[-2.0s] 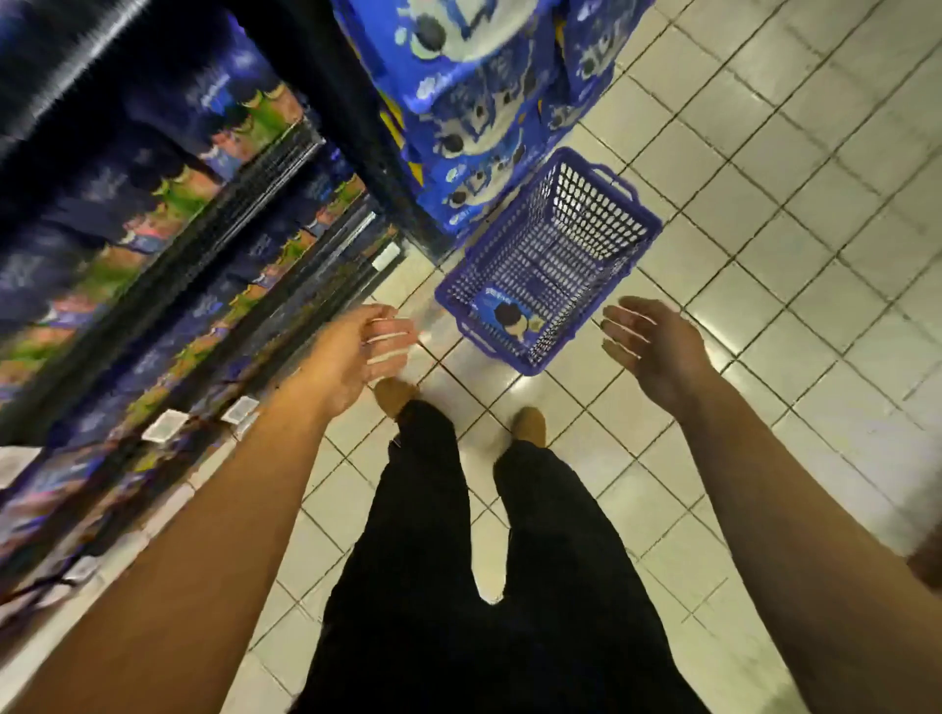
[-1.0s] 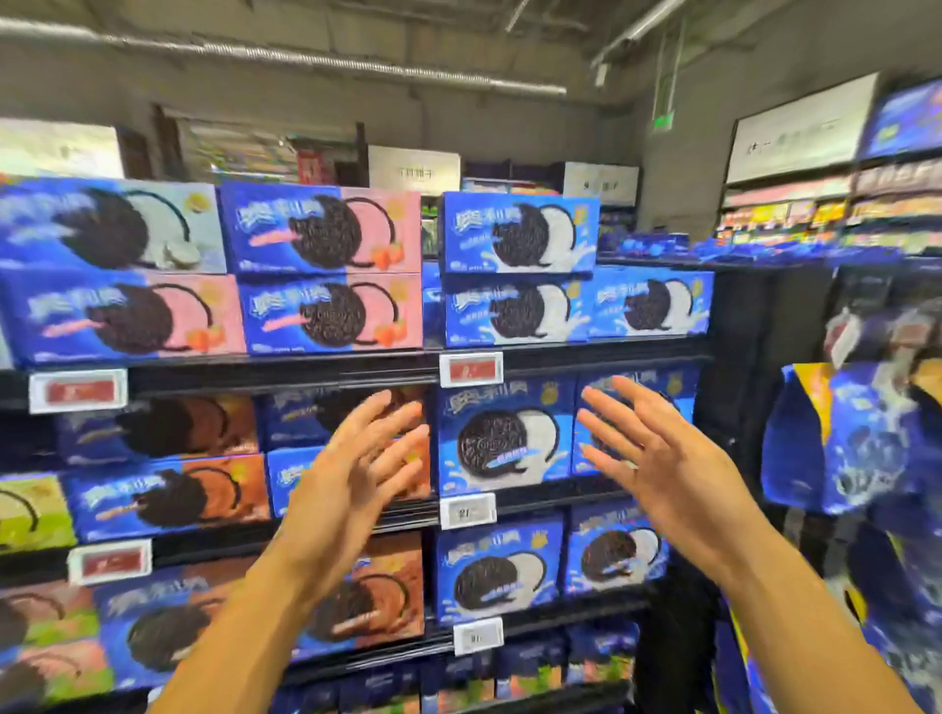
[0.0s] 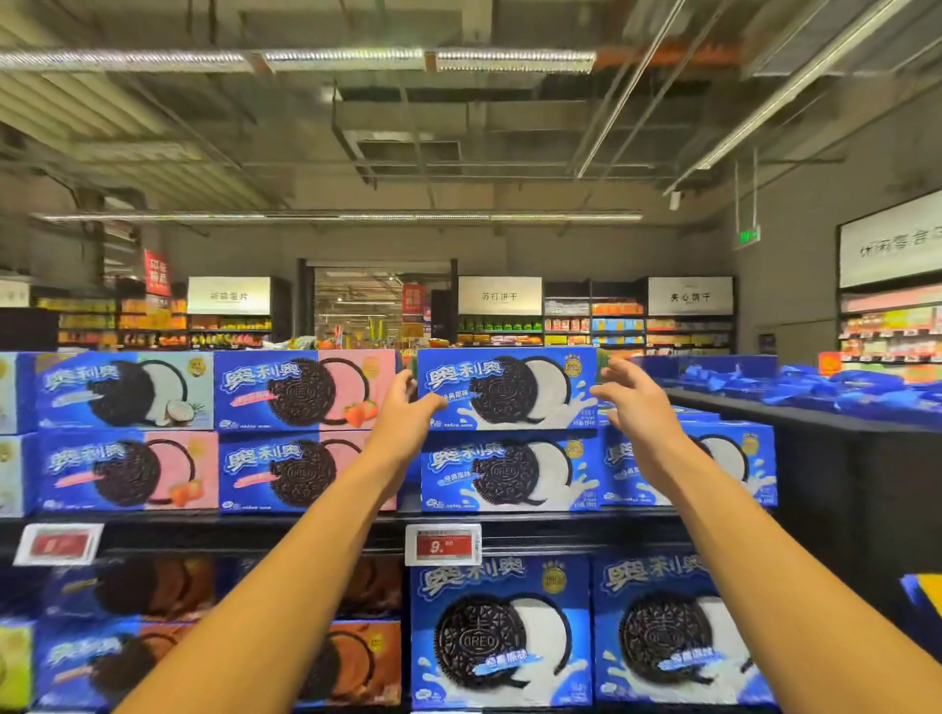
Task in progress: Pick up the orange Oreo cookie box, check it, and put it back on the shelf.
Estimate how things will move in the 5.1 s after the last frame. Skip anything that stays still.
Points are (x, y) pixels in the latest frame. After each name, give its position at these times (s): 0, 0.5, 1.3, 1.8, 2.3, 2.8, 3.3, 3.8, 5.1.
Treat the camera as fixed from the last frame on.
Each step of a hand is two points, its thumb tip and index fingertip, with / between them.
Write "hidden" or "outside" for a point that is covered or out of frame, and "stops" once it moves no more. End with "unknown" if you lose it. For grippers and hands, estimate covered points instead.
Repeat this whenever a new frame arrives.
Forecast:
blue original Oreo box: (508, 387) (506, 390) (591, 361) (579, 373) (503, 385) (503, 385) (520, 374) stops
left hand: (439, 405)/(432, 374) (438, 409)/(435, 378) (538, 366)/(523, 350) (523, 370)/(514, 365) (446, 382)/(442, 381) (441, 391)/(435, 377) (315, 513)/(328, 490) (201, 614)/(200, 580) (42, 597)/(52, 570)
right hand: (592, 389)/(604, 359) (585, 397)/(579, 370) (667, 365)/(657, 346) (657, 375)/(653, 353) (585, 390)/(573, 363) (585, 397)/(586, 363) (509, 489)/(508, 454) (354, 641)/(380, 583) (177, 615)/(217, 574)

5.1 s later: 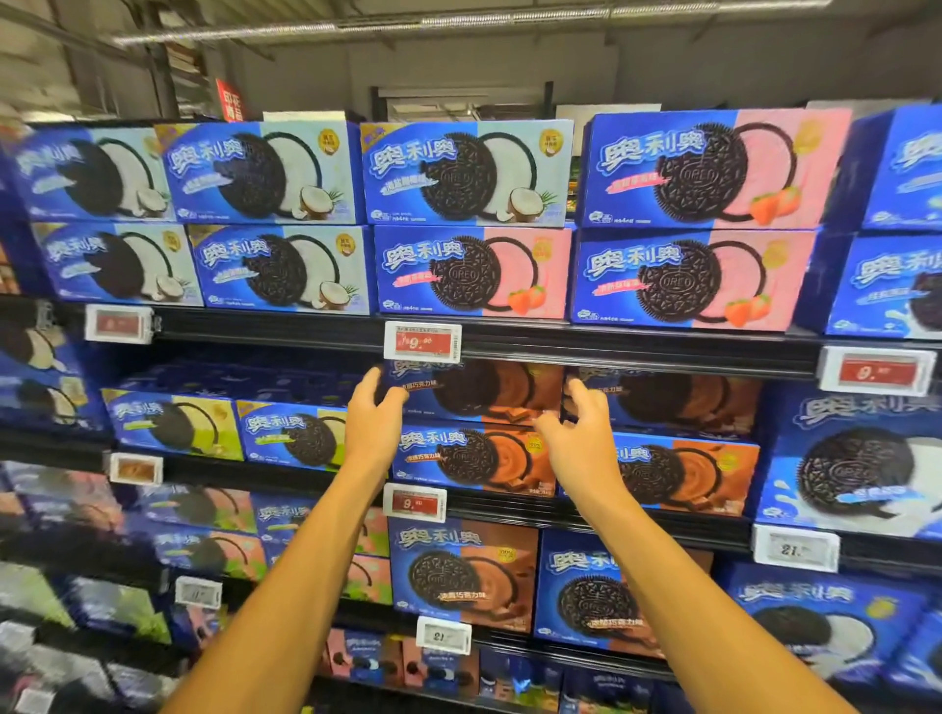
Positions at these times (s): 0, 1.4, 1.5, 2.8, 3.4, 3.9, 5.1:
orange and blue chocolate Oreo box: (477, 390) (554, 628) (598, 661) outside outside outside outside
left hand: (397, 389)/(385, 367) (472, 630)/(452, 555) (507, 651)/(482, 578) outside outside outside (901, 697)/(883, 659)
right hand: (540, 416)/(555, 383) (661, 612)/(657, 558) (702, 669)/(691, 587) outside outside outside outside

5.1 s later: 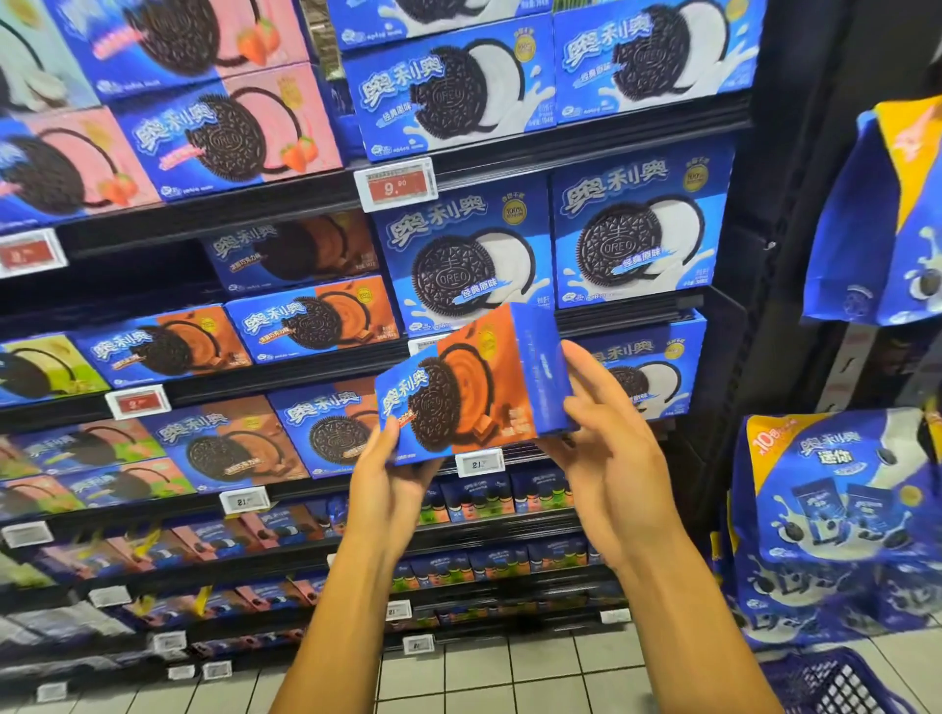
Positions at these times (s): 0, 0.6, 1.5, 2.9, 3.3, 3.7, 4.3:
orange and blue chocolate Oreo box: (474, 386) (449, 394) (474, 412) (509, 363) (514, 365) (505, 356) (502, 350)
left hand: (400, 419)/(414, 402) (411, 424)/(435, 408) (421, 444)/(437, 439) (376, 398)/(381, 338) (401, 383)/(376, 332) (395, 390)/(369, 320) (385, 401)/(357, 332)
right hand: (564, 396)/(553, 349) (472, 445)/(480, 375) (495, 432)/(539, 345) (638, 378)/(617, 346) (623, 391)/(623, 339) (609, 385)/(628, 330) (597, 398)/(619, 327)

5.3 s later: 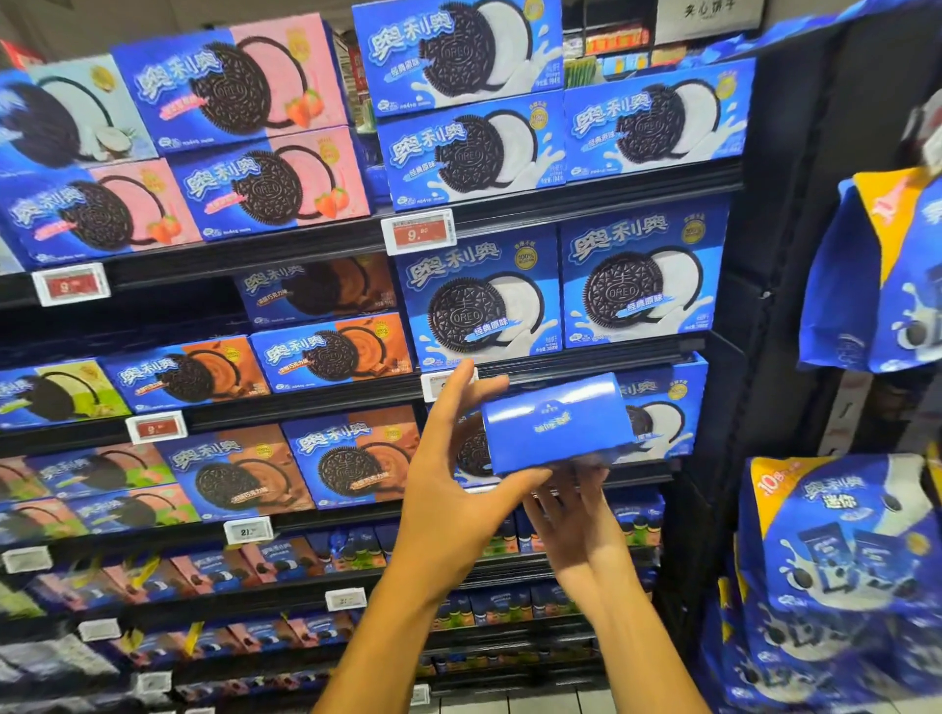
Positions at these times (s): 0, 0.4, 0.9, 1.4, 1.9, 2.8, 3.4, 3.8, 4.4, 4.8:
orange and blue chocolate Oreo box: (558, 424) (522, 406) (519, 407) (453, 374) (321, 341) (244, 373) (151, 410) (111, 414) stops
left hand: (545, 471)/(475, 356) (472, 419)/(428, 364) (421, 421)/(410, 392) (349, 400)/(345, 380) (272, 356)/(332, 342) (137, 399)/(149, 369) (40, 444)/(37, 394) (18, 456)/outside (54, 447)/outside (59, 449)/outside
right hand: (589, 464)/(558, 457) (605, 439)/(594, 422) (629, 429)/(615, 395) (532, 384)/(558, 341) (333, 360)/(310, 324) (297, 381)/(342, 318) (213, 420)/(279, 362) (176, 430)/(239, 360) (182, 434)/(192, 356) (187, 438)/(178, 364)

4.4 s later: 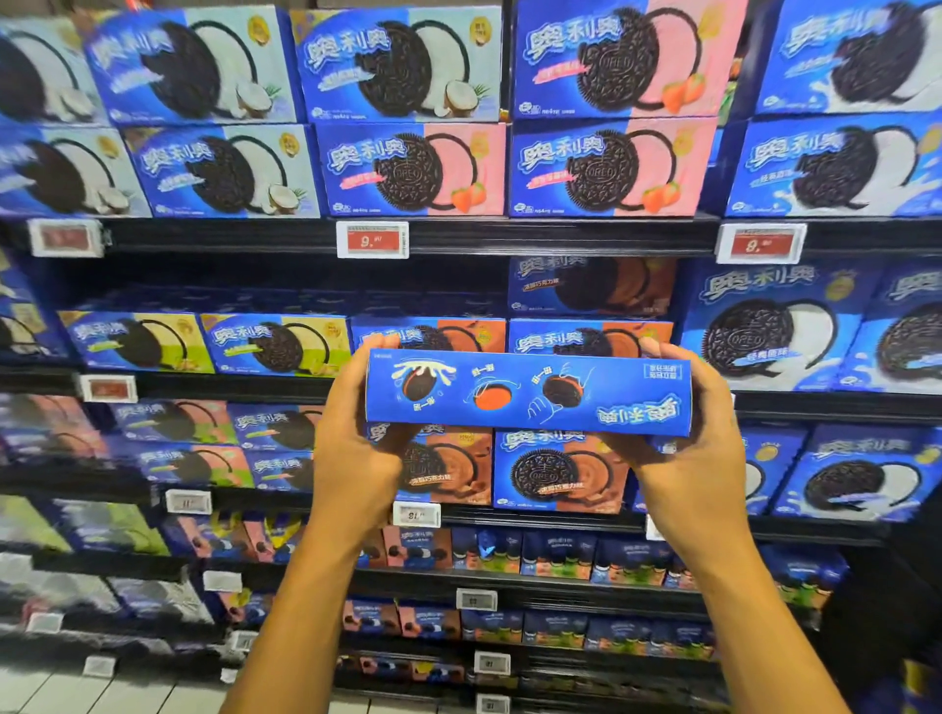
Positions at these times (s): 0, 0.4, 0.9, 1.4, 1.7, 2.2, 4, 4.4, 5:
orange and blue chocolate Oreo box: (528, 392) (527, 393) (517, 384) (536, 364) (541, 330) (527, 336) (488, 306) (496, 301) (507, 293)
left hand: (428, 417)/(391, 343) (423, 418)/(398, 341) (417, 402)/(404, 336) (395, 356)/(408, 323) (473, 331)/(474, 265) (502, 301)/(489, 241) (429, 329)/(456, 327) unknown
right hand: (593, 430)/(654, 350) (591, 434)/(655, 357) (598, 399)/(605, 344) (639, 364)/(623, 340) (607, 365)/(577, 359) (561, 384)/(530, 376) (494, 386)/(542, 257) unknown

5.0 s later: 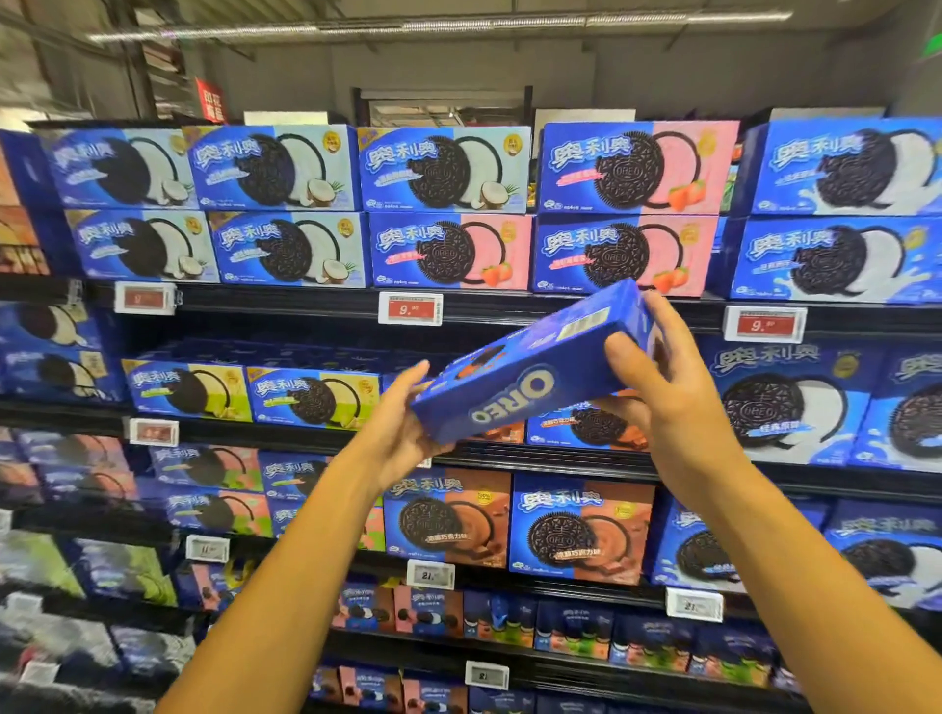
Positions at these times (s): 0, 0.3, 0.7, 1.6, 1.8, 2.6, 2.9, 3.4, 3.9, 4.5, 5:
orange and blue chocolate Oreo box: (533, 364) (548, 365) (551, 362) (527, 367) (519, 355) (510, 370) (516, 376) (531, 384) (536, 389) (527, 389) (525, 406)
left hand: (427, 363)/(460, 382) (427, 335)/(463, 368) (438, 351)/(464, 367) (466, 363)/(503, 353) (411, 351)/(457, 341) (393, 379)/(441, 365) (393, 379)/(436, 364) (407, 371)/(425, 343) (422, 386)/(421, 352) (421, 398)/(412, 354) (412, 424)/(410, 373)
right hand: (611, 340)/(632, 292) (659, 336)/(623, 332) (642, 346)/(659, 308) (498, 440)/(540, 298) (591, 355)/(637, 295) (620, 345)/(594, 336) (630, 353)/(607, 345) (638, 357)/(618, 346) (651, 365)/(624, 350) (637, 402)/(636, 352) (640, 438)/(639, 378)

